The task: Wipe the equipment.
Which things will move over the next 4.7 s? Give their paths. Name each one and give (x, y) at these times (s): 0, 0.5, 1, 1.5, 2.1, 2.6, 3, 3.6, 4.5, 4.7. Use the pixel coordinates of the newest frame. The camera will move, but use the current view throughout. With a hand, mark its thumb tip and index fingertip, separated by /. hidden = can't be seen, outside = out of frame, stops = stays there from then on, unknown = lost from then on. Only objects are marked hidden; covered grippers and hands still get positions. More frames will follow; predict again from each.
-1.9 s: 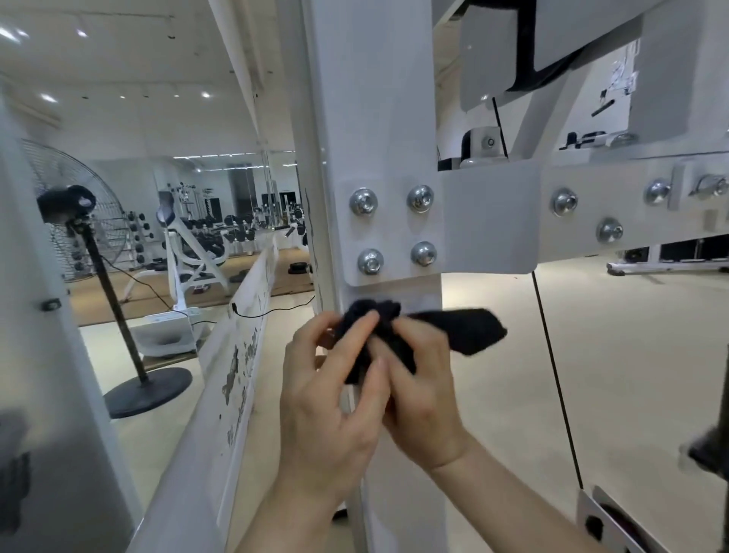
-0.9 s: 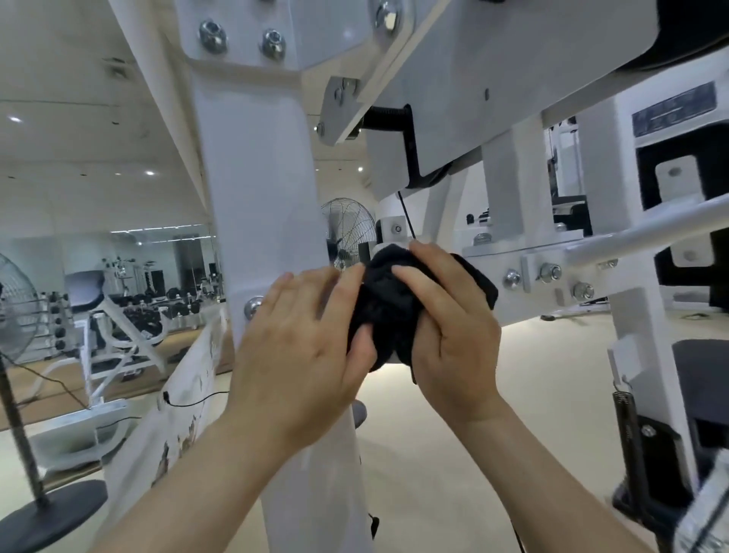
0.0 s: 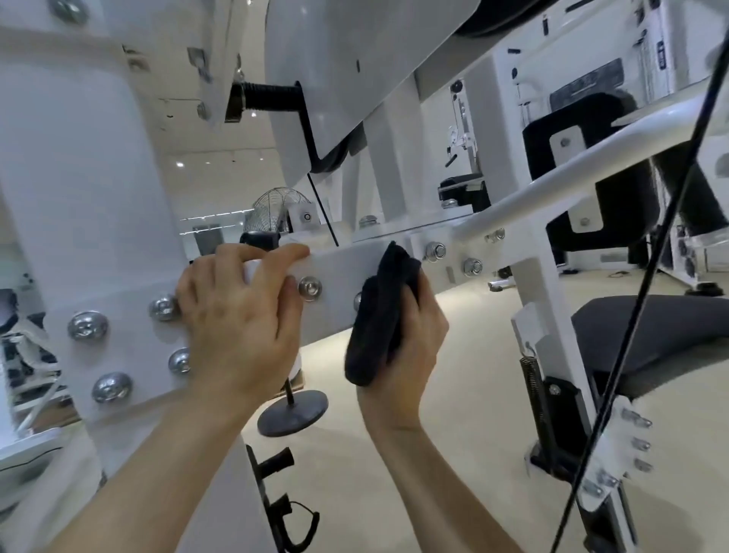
black cleaning cloth: (382, 310) (368, 272) (233, 354) (198, 510) (173, 525) (171, 507) outside outside outside outside
left hand: (285, 273)/(295, 245) (274, 260)/(280, 242) (116, 331)/(143, 296) (176, 534)/(166, 503) (112, 540)/(111, 481) (104, 456)/(78, 416) outside/(110, 534) outside outside outside
right hand: (376, 313)/(391, 279) (371, 280)/(365, 249) (186, 395)/(166, 356) (192, 540)/(180, 489) (206, 536)/(191, 489) (80, 375)/(56, 333) (146, 510)/(106, 470) outside/(113, 508) outside outside

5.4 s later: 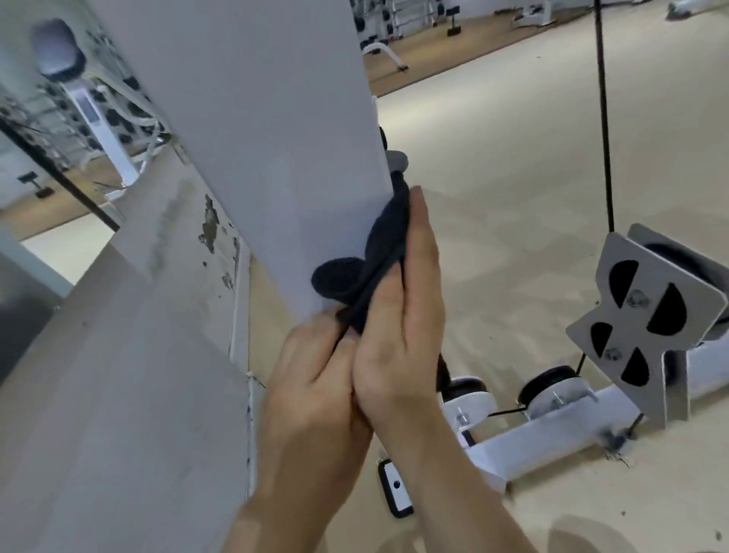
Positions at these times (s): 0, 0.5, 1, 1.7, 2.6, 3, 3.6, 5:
black cleaning cloth: (374, 262) (349, 227) (411, 395) (432, 421) (336, 416) (380, 415) (384, 471) (418, 483)
left hand: (358, 355)/(369, 319) (332, 320)/(280, 265) (315, 333)/(288, 279) (342, 387)/(328, 360) (307, 409)/(296, 380) (352, 411)/(359, 385) (410, 470)/(382, 436) (401, 485)/(391, 465)
right hand: (388, 261)/(401, 196) (397, 166)/(376, 123) (447, 366)/(418, 362) (447, 422)/(448, 385) (335, 435)/(325, 397) (373, 444)/(344, 436) (409, 481)/(398, 480) (443, 456)/(448, 457)

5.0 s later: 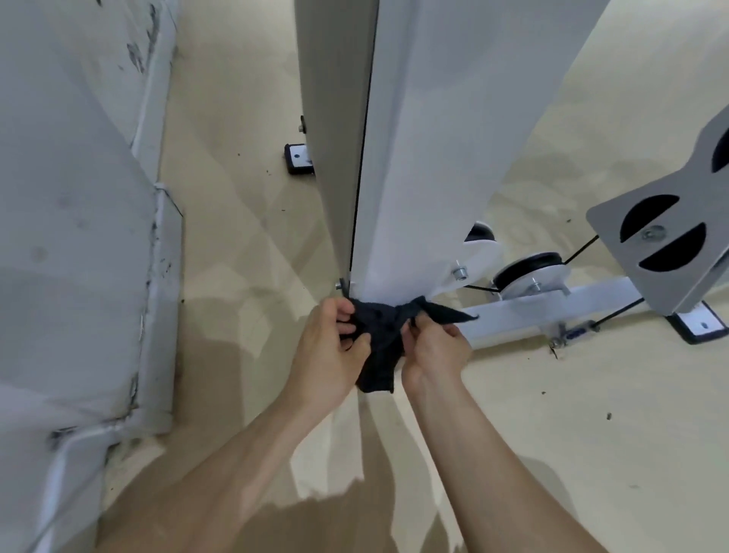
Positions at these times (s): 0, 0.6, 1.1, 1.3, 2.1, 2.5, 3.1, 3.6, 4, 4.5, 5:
black cleaning cloth: (384, 334) (409, 344) (420, 347) (446, 326) (492, 331) (529, 322) (511, 347) (462, 364) (541, 326) (488, 333) (465, 310)
left hand: (365, 333)/(359, 309) (391, 365)/(403, 345) (379, 372)/(398, 350) (403, 360)/(414, 328) (425, 378)/(435, 338) (401, 388)/(423, 345) (438, 354)/(445, 335) (434, 360)/(447, 349) (431, 372)/(451, 353) (427, 357)/(438, 342) (481, 311)/(465, 326)
right hand: (416, 314)/(426, 314) (426, 329)/(418, 329) (456, 336)/(443, 340) (478, 335)/(481, 321) (455, 344)/(454, 310) (508, 321)/(501, 305) (485, 352)/(489, 332) (473, 356)/(481, 342) (505, 328)/(519, 298) (439, 341)/(425, 315) (450, 257)/(446, 200)

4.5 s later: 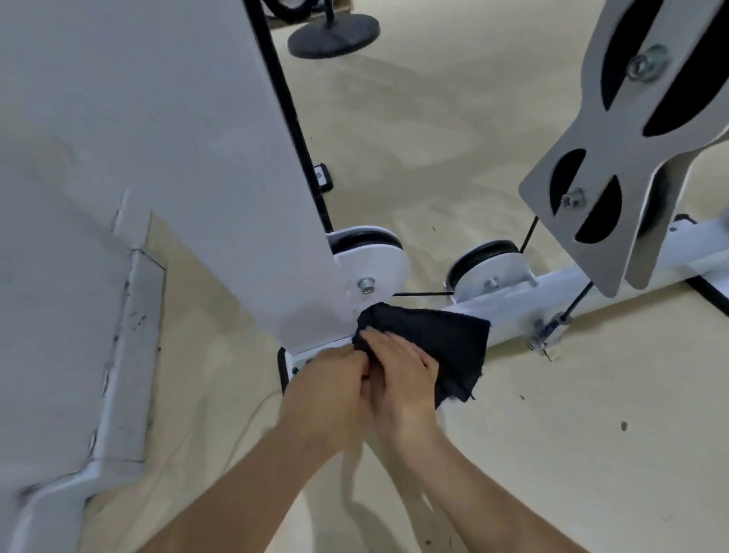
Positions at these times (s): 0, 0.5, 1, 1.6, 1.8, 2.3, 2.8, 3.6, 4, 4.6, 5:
black cleaning cloth: (433, 342) (368, 324) (391, 317) (381, 343) (430, 356) (490, 318) (540, 375) (604, 304) (592, 306) (645, 278) (662, 269)
left hand: (353, 379)/(371, 361) (322, 329)/(332, 346) (369, 264)/(385, 215) (389, 289)/(428, 247) (389, 314)/(382, 318) (389, 397)/(401, 335) (393, 403)/(396, 349) (490, 355)/(508, 313) (586, 325)/(574, 298) (582, 327)/(590, 286) (593, 315)/(617, 269)
right hand: (377, 358)/(360, 332) (335, 269)/(328, 209) (405, 260)/(391, 284) (378, 359)/(376, 334) (467, 348)/(453, 330) (481, 358)/(480, 313) (582, 385)/(543, 358) (635, 291)/(617, 259) (606, 311)/(583, 276) (665, 273)/(659, 226) (690, 276)/(677, 239)

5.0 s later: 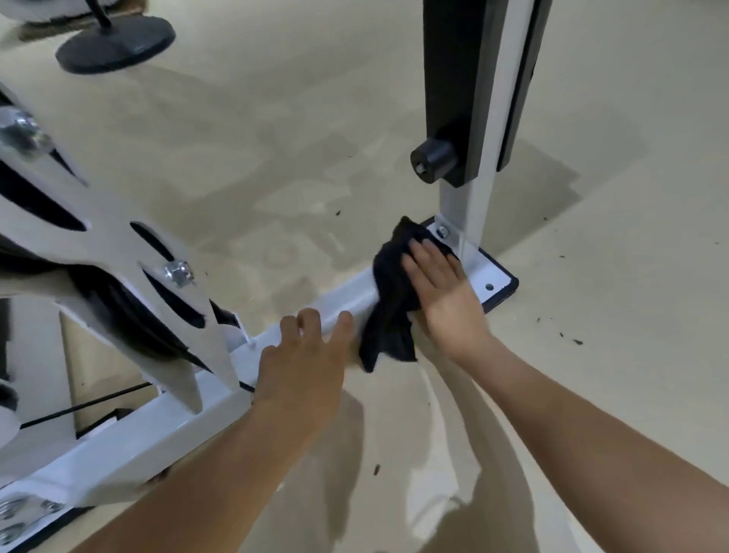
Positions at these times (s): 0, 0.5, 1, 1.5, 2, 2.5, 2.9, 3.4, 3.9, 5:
black cleaning cloth: (396, 291) (419, 294) (397, 295) (382, 289) (198, 351) outside outside (159, 276) (179, 347) outside
left hand: (315, 369)/(334, 310) (323, 358)/(341, 302) (334, 362)/(341, 313) (335, 389)/(352, 332) (97, 432)/outside outside outside outside outside unknown
right hand: (418, 294)/(403, 257) (423, 293)/(425, 277) (404, 291)/(417, 281) (385, 298)/(372, 251) (199, 394)/(131, 348) (1, 250)/outside unknown

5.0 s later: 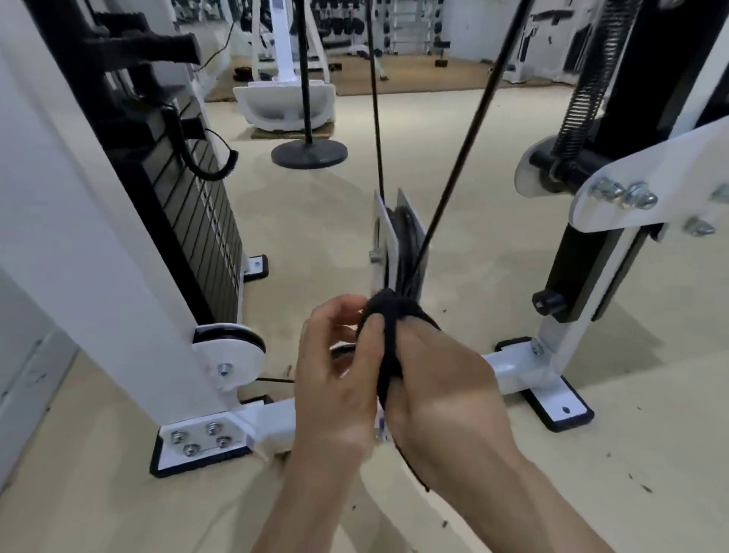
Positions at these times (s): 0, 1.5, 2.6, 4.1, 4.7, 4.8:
black cleaning cloth: (393, 325) (395, 312) (373, 237) (327, 342) (354, 298) (346, 253)
left hand: (381, 318)/(364, 297) (350, 314)/(366, 291) (373, 230)/(382, 219) (326, 358)/(318, 333) (347, 292)/(366, 287) (341, 256)/(363, 249)
right hand: (397, 354)/(381, 350) (347, 368)/(347, 364) (375, 198)/(373, 207) (388, 209)/(383, 214) (376, 223)/(372, 225) (363, 216)/(373, 227)

